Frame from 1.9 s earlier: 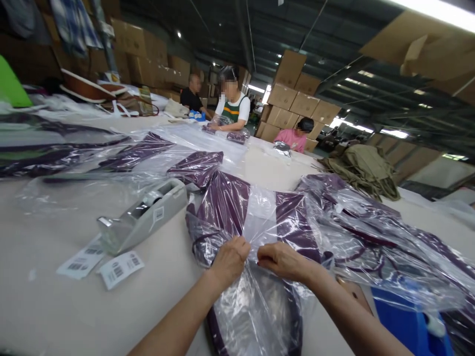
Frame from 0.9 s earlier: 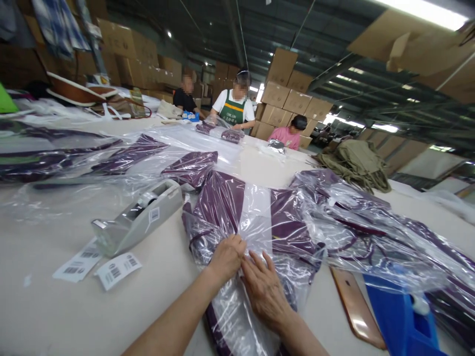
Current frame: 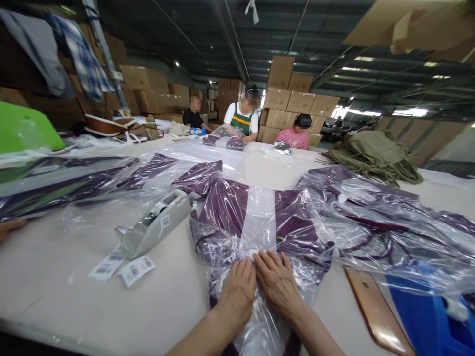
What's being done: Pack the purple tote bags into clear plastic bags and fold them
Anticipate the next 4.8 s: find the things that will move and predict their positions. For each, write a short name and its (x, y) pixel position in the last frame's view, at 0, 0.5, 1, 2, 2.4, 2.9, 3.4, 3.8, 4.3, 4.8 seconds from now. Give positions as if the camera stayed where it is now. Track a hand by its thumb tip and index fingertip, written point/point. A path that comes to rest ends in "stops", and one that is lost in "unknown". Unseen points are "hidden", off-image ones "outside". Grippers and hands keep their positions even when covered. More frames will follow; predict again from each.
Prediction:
purple tote bag in clear plastic bag: (256, 257) (241, 252) (243, 246) (254, 257) (254, 246) (258, 248) (256, 252) (254, 253) (256, 262) (258, 256)
left hand: (249, 285)/(256, 267) (248, 290)/(254, 271) (247, 290)/(251, 270) (245, 285)/(254, 267) (255, 290)/(254, 267) (254, 291)/(254, 269) (253, 288)/(255, 270) (242, 279)/(238, 266) outside/(251, 352) outside

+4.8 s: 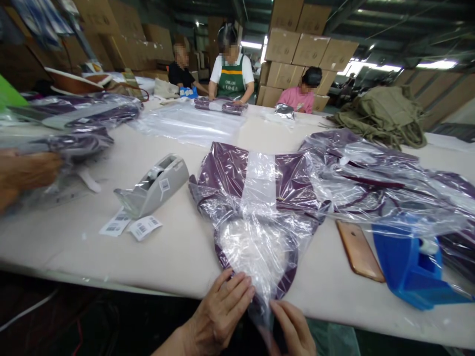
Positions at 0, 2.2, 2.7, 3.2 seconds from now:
right hand: (272, 326)/(271, 305) (457, 274)/(457, 282) (474, 310)/(465, 311) (331, 296)/(329, 303)

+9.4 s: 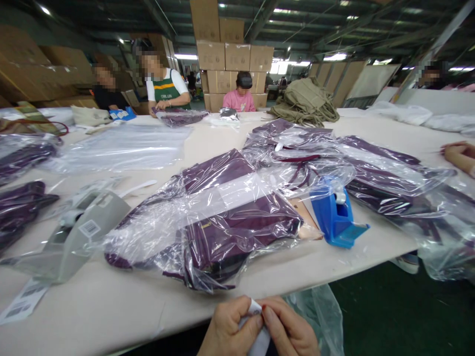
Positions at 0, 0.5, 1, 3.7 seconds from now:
white barcode label sheet: (258, 326) (257, 329) (258, 331) (325, 201)
left hand: (263, 313)/(256, 331) (263, 313)/(249, 331) (260, 321)/(248, 335) (323, 201)/(323, 203)
right hand: (265, 313)/(252, 309) (265, 319)/(251, 316) (266, 313)/(261, 330) unknown

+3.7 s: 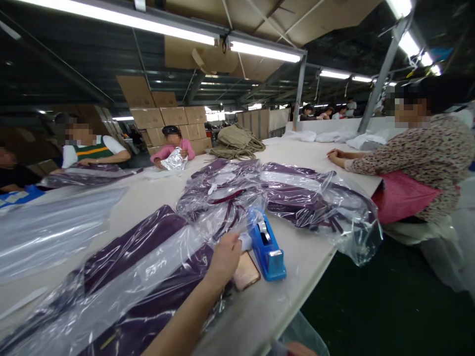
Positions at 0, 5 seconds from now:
left hand: (241, 243)/(244, 243) (147, 298)/(156, 292)

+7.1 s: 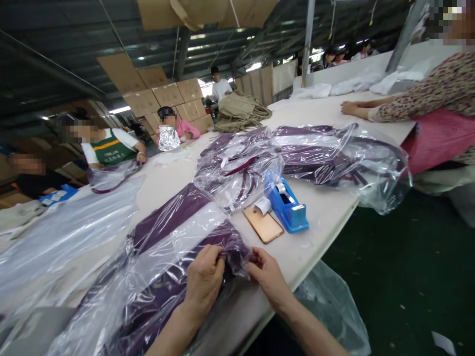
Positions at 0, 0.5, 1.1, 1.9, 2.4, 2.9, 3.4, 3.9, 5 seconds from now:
purple tote bag in clear plastic bag: (160, 275) (164, 268) (166, 266) (165, 267) (168, 268) (164, 265) (165, 260) (167, 256) (151, 276)
left hand: (219, 253)/(225, 255) (229, 256)/(231, 245) (227, 251)/(227, 246) (231, 259)/(232, 245) (236, 272)/(242, 256) (237, 269)/(241, 255) (237, 268)/(245, 256) (237, 269)/(245, 257) (238, 267)/(241, 254)
right hand: (242, 263)/(243, 251) (240, 249)/(246, 252) (238, 256)/(237, 255) (241, 255)/(242, 256) (244, 252)/(245, 254) (245, 255)/(249, 245) (296, 197)/(302, 207) (305, 220)/(303, 224) (240, 255)/(253, 270)

